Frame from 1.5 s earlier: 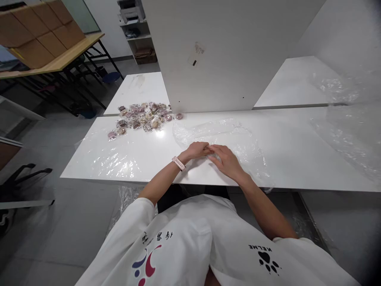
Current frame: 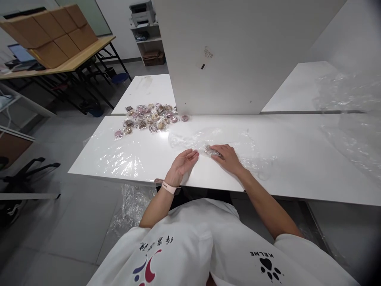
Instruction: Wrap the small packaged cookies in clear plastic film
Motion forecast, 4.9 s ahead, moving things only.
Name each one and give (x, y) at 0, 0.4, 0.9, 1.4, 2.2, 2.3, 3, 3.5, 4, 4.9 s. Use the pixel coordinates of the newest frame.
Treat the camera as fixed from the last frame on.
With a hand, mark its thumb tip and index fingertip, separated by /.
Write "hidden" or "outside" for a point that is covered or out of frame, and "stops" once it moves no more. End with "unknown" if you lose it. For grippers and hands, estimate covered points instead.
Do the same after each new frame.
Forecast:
clear plastic film sheet: (220, 148) (232, 152) (226, 149) (212, 150) (217, 149) (216, 150) (219, 140) (268, 108) (271, 106) hidden
clear plastic film sheet: hidden hidden hidden hidden hidden hidden hidden hidden outside (242, 167)
small packaged cookies: (210, 149) (220, 153) (223, 159) (209, 158) (215, 151) (214, 152) (218, 142) (244, 125) (271, 107) hidden
left hand: (193, 151)/(192, 151) (221, 163)/(221, 151) (225, 169)/(222, 153) (203, 164)/(210, 159) (214, 147)/(212, 146) (214, 146)/(212, 146) (215, 145)/(216, 137) (219, 145)/(215, 135) (218, 145)/(216, 136) (179, 159)/(184, 153)
right hand: (213, 156)/(210, 149) (217, 162)/(211, 157) (235, 148)/(233, 151) (207, 170)/(204, 153) (216, 161)/(216, 152) (218, 158)/(217, 151) (224, 147)/(220, 141) (270, 103)/(276, 97) (318, 142)/(328, 139) (308, 156)/(307, 147)

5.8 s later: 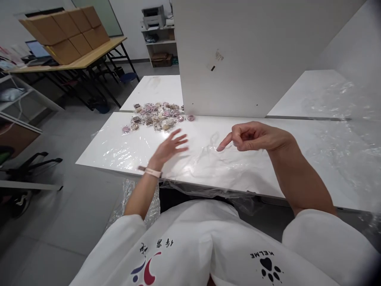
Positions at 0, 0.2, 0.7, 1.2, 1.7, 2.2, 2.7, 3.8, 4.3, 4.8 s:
clear plastic film sheet: (226, 171) (216, 173) (207, 157) (210, 149) (210, 149) (210, 149) (210, 149) (236, 152) (231, 149) (232, 145)
golden packaged cookie: hidden hidden hidden hidden hidden hidden (159, 126) (211, 165) stops
left hand: (169, 138)/(178, 138) (203, 136)/(212, 140) (180, 122)/(182, 119) (174, 131)/(168, 121) (166, 132)/(167, 126) (166, 131)/(166, 124) (166, 131)/(166, 125) (201, 188)/(206, 179) (199, 159)/(198, 161) (208, 172)/(214, 170)

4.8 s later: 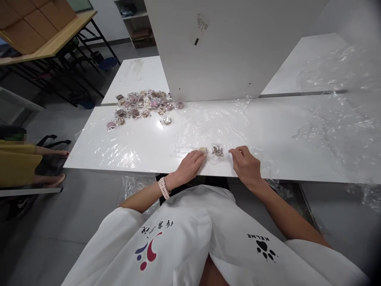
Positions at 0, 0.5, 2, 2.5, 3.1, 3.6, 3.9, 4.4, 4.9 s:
golden packaged cookie: (203, 151) (206, 149) (200, 149) (207, 139) (202, 138) (202, 137) (199, 137) hidden hidden
dark packaged cookie: (217, 150) (219, 147) (216, 149) (214, 140) (215, 138) (215, 137) (216, 136) (217, 135) hidden
left hand: (199, 161)/(206, 158) (202, 159)/(207, 149) (194, 153)/(196, 145) (204, 140)/(207, 138) (204, 135)/(202, 135) (196, 146)/(198, 147) (184, 137)/(184, 137) (216, 142)/(213, 130) (217, 147)/(213, 133)
right hand: (239, 152)/(232, 150) (232, 148)/(229, 142) (221, 150)/(215, 147) (215, 142)/(212, 135) (218, 133)/(214, 135) (205, 144)/(199, 136) (204, 147)/(198, 138) (220, 151)/(214, 145) (215, 125)/(212, 126)

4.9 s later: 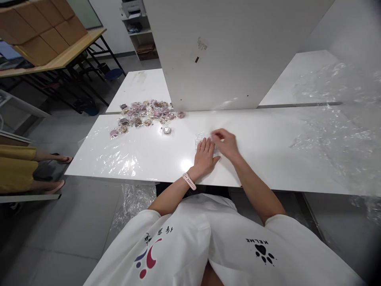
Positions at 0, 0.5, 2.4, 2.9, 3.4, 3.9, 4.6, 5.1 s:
clear plastic film sheet: (210, 143) (208, 146) (265, 98) (266, 99) (266, 99) hidden hidden hidden
clear plastic film sheet: hidden hidden hidden (342, 152) (237, 158) (226, 152) (230, 162) (231, 149)
left hand: (217, 156)/(214, 143) (204, 155)/(209, 152) (200, 135)/(198, 130) (200, 136)/(200, 130) (201, 152)/(202, 143) (185, 139)/(186, 140) (214, 190)/(218, 172) (213, 182)/(219, 169)
right hand: (215, 135)/(212, 135) (209, 162)/(203, 148) (270, 85)/(268, 84) (284, 143)/(293, 136) (203, 190)/(195, 179) (264, 145)/(269, 138) (251, 112)/(242, 127) (256, 71)/(252, 72)

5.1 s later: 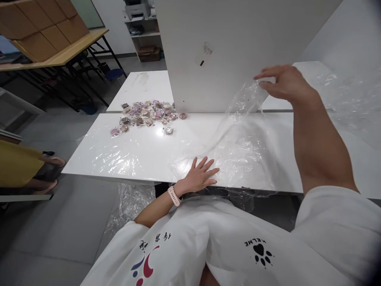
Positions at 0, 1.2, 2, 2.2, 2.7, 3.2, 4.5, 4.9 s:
clear plastic film sheet: (232, 151) (219, 152) (219, 152) (219, 152) (219, 152) (222, 152) (220, 144) (220, 144)
pale round packaged cookie: (169, 130) (162, 130) hidden hidden hidden (214, 169) (212, 162) (209, 157)
brown packaged cookie: hidden hidden (146, 135) (179, 134) (231, 165) (229, 167) (226, 162) (225, 158)
left hand: (215, 183)/(220, 170) (172, 133)/(167, 129) (151, 137)/(150, 134) (184, 136)/(185, 132) (228, 183)/(231, 158) (186, 183)/(189, 181) (212, 167)/(217, 159) (205, 152)/(204, 151)
right hand: (260, 76)/(255, 78) (217, 137)/(214, 131) (217, 136)/(214, 130) (217, 136)/(214, 130) (219, 136)/(217, 128) (266, 198)/(260, 184) (230, 165)/(222, 157) (230, 153)/(228, 149)

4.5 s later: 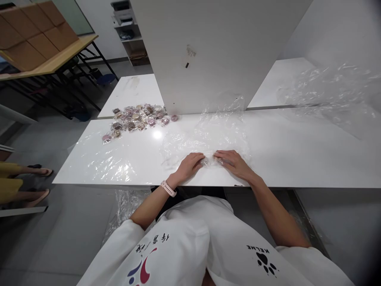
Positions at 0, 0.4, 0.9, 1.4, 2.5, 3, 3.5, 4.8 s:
clear plastic film sheet: (211, 143) (212, 142) (213, 143) (214, 146) (225, 145) (215, 146) stops
pale round packaged cookie: (204, 161) (201, 156) (203, 152) (201, 155) hidden hidden hidden hidden
brown packaged cookie: (218, 160) (217, 156) (217, 152) hidden (219, 155) hidden hidden hidden
left hand: (204, 166)/(208, 157) (197, 151)/(196, 150) (199, 150)/(198, 150) (186, 160)/(188, 160) (212, 160)/(214, 152) (206, 166)/(211, 157) (205, 157)/(208, 153) (212, 149)/(216, 142)
right hand: (221, 163)/(213, 155) (221, 151)/(219, 147) (216, 150)/(215, 151) (202, 163)/(199, 153) (231, 150)/(231, 150) (209, 171)/(203, 154) (220, 162)/(217, 154) (217, 152)/(214, 142)

